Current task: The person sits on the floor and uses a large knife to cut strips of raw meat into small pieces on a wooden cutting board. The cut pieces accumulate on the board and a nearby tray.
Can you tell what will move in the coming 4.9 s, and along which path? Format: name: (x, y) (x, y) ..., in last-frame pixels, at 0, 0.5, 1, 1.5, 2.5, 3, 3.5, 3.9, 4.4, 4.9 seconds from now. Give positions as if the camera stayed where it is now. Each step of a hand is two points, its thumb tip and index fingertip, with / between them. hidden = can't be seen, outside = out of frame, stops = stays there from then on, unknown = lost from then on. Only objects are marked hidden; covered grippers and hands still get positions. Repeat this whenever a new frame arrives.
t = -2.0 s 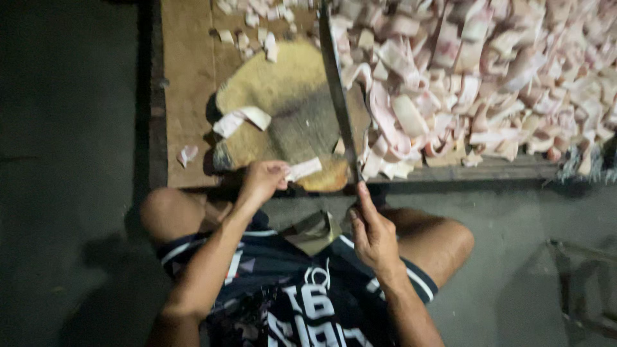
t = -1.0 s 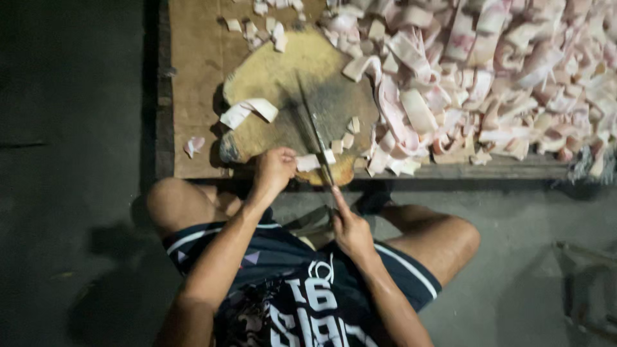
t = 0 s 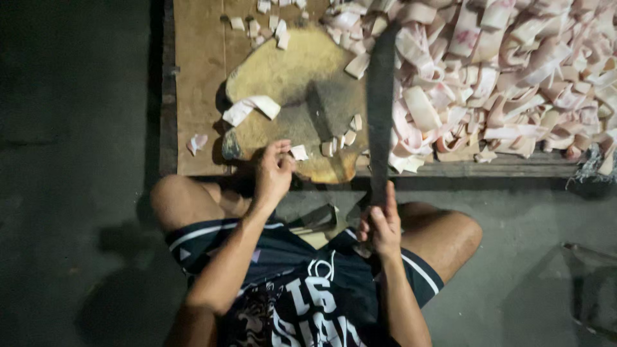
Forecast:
large machete knife: (380, 125) (407, 126) (421, 126) (353, 141) (348, 141) (319, 131) (353, 100) (320, 138) (308, 136) (312, 103)
curved white pork skin strip: (251, 106) (251, 106) (251, 106) (281, 111) (319, 145) (298, 154) (299, 146) (295, 156) stops
handful of cut pork skin pieces: (335, 144) (335, 144) (339, 81) hidden hidden hidden hidden hidden hidden hidden
left hand: (288, 155)/(287, 141) (291, 132)/(292, 122) (333, 81)/(338, 74) (286, 92)/(294, 77) (300, 137)/(298, 125) (280, 157)/(282, 154) (275, 161)/(273, 153) (275, 163)/(276, 156) (273, 165)/(275, 159) (278, 163)/(279, 156)
right hand: (374, 208)/(390, 182) (391, 205)/(405, 180) (396, 203)/(405, 180) (361, 198)/(374, 171) (358, 194)/(360, 176) (344, 210)/(347, 180) (369, 218)/(378, 189) (339, 203)/(343, 174) (333, 213)/(333, 182) (339, 214)/(342, 185)

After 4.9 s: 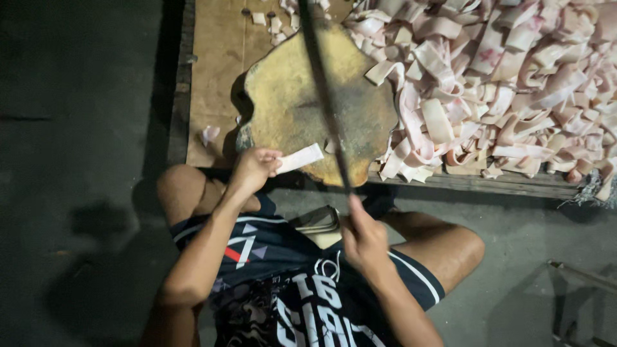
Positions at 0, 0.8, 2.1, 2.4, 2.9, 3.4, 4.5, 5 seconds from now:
large machete knife: (327, 106) (306, 141) (297, 134) (376, 117) (450, 137) (452, 133) (380, 103) (355, 95)
folded pork skin strip: (385, 71) (385, 71) (385, 71) (385, 71) (385, 71) (391, 94) (315, 157) (316, 152)
handful of cut pork skin pieces: hidden hidden (322, 140) (322, 140) outside hidden hidden hidden
left hand: (280, 161)/(281, 155) (286, 159)/(287, 155) (262, 156)/(259, 151) (324, 154)/(311, 122) (308, 19)/outside (380, 85)/(377, 98) (295, 157)/(295, 152) (295, 157)/(296, 152)
right hand: (344, 220)/(350, 192) (324, 210)/(328, 180) (320, 210)/(323, 183) (362, 200)/(380, 175) (412, 207)/(436, 190) (415, 204)/(437, 185) (369, 225)/(387, 201) (368, 215)/(378, 185)

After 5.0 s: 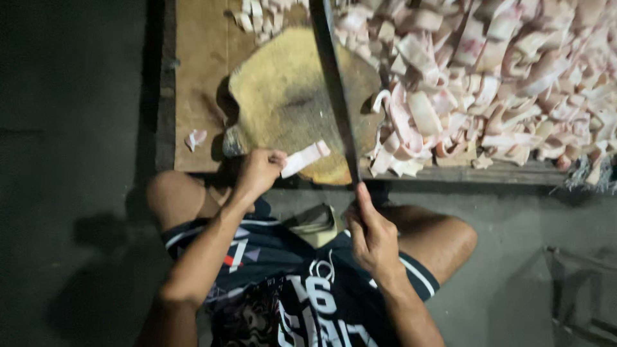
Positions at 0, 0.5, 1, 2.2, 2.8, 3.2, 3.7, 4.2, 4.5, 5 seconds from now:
large machete knife: (338, 101) (330, 117) (308, 135) (290, 142) (407, 130) (474, 133) (441, 137) (330, 143) (380, 118) (358, 119)
folded pork skin strip: (305, 158) (301, 164) (300, 162) (294, 165) hidden hidden hidden hidden hidden hidden
thin curled pork skin strip: (381, 99) (381, 99) (381, 99) (381, 99) (381, 99) (381, 99) (337, 161) (312, 166) (315, 161) (311, 169)
handful of cut pork skin pieces: hidden (317, 149) (317, 149) (317, 149) (316, 123) hidden hidden hidden hidden hidden
left hand: (284, 164)/(285, 159) (289, 161)/(288, 156) (288, 161)/(288, 157) (250, 167)/(244, 161) (316, 128)/(316, 125) (354, 62)/(348, 53) (332, 160)/(330, 166) (297, 169)/(296, 166) (288, 171)/(287, 166) (289, 169)/(287, 161)
right hand: (356, 220)/(365, 189) (343, 208)/(350, 177) (325, 207)/(329, 180) (313, 215)/(312, 183) (388, 213)/(407, 190) (429, 207)/(455, 191) (412, 211)/(435, 189) (342, 219)/(348, 189) (374, 228)/(390, 201) (367, 219)/(376, 190)

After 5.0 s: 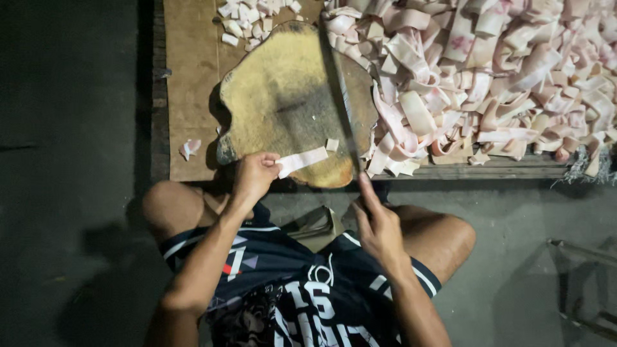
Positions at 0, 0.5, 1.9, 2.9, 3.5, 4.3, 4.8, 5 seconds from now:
large machete knife: (342, 106) (320, 125) (300, 110) (292, 119) (309, 118) (503, 130) (481, 122) (405, 123)
long pink pork skin strip: (390, 118) (390, 118) (390, 118) (390, 118) (390, 118) (390, 118) (379, 120) (320, 135)
flat beige pork skin strip: hidden hidden hidden hidden hidden hidden (481, 129) (416, 134)
left hand: (280, 162)/(278, 154) (280, 161)/(278, 153) (281, 149)/(280, 150) (277, 167)/(281, 166) (285, 151)/(277, 139) (372, 91)/(381, 85) (366, 118)/(370, 113) (302, 143)/(304, 132)
right hand: (357, 206)/(364, 176) (337, 202)/(341, 173) (332, 207)/(336, 178) (324, 222)/(327, 193) (325, 206)/(334, 178) (442, 207)/(475, 192) (432, 204)/(461, 184) (388, 204)/(408, 177)

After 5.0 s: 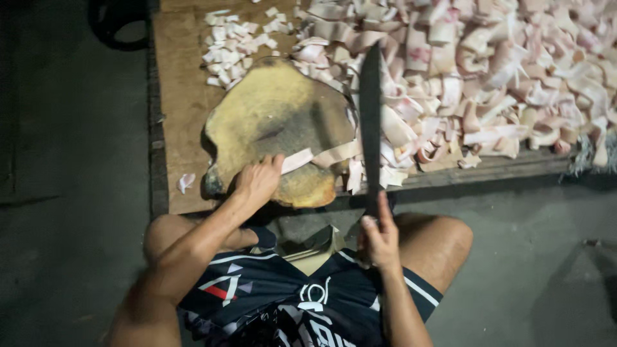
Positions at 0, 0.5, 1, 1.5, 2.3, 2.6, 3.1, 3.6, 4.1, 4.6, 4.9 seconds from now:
large machete knife: (371, 140) (324, 123) (312, 153) (294, 137) (289, 154) (302, 123) (287, 145) (282, 164) (267, 159) (264, 136) (262, 152)
long pink pork skin strip: (297, 160) (292, 167) (292, 174) (273, 174) (277, 172) (279, 172) (272, 181) (274, 182) (268, 180) (277, 179) (270, 179)
left hand: (277, 169)/(278, 159) (275, 184)/(266, 176) (274, 191)/(270, 190) (253, 186)/(256, 181) (247, 187)/(253, 179) (248, 189)/(254, 183) (249, 186)/(253, 183) (252, 186)/(255, 180) (254, 184)/(258, 179) (259, 183)/(255, 176) (260, 185)/(256, 179)
right hand: (365, 220)/(383, 192) (326, 230)/(338, 202) (319, 221)/(328, 194) (320, 227)/(321, 198) (317, 227)/(315, 198) (335, 240)/(335, 209) (318, 232)/(318, 200) (307, 227)/(306, 199) (300, 235)/(296, 204) (301, 236)/(297, 212) (296, 224)/(294, 195)

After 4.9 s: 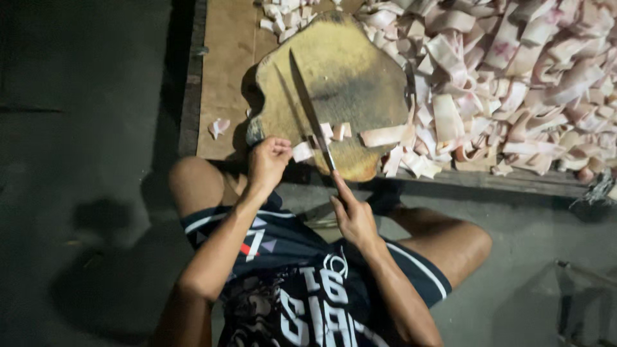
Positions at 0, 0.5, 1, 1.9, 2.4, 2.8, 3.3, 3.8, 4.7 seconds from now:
large machete knife: (314, 122) (302, 133) (386, 114) (450, 126) (454, 126) (383, 123) (353, 110) (352, 128) (375, 95)
flat beige pork skin strip: (385, 136) (385, 136) (385, 136) (385, 136) (395, 146) (336, 152) (316, 149) (318, 149) (314, 144)
handful of cut pork skin pieces: (332, 133) (332, 133) (332, 133) (323, 26) hidden hidden hidden hidden hidden
left hand: (293, 155)/(290, 149) (290, 152)/(288, 149) (327, 157)/(318, 128) (320, 55)/(331, 37) (385, 154)/(379, 139) (313, 159)/(329, 147) (294, 154)/(292, 149) (293, 153)/(291, 145) (295, 152)/(296, 147)
right hand: (333, 204)/(338, 175) (316, 208)/(320, 179) (372, 204)/(389, 177) (412, 208)/(434, 188) (416, 208)/(440, 187) (377, 212)/(391, 187) (366, 209)/(379, 178) (361, 204)/(369, 176) (379, 218)/(392, 187)

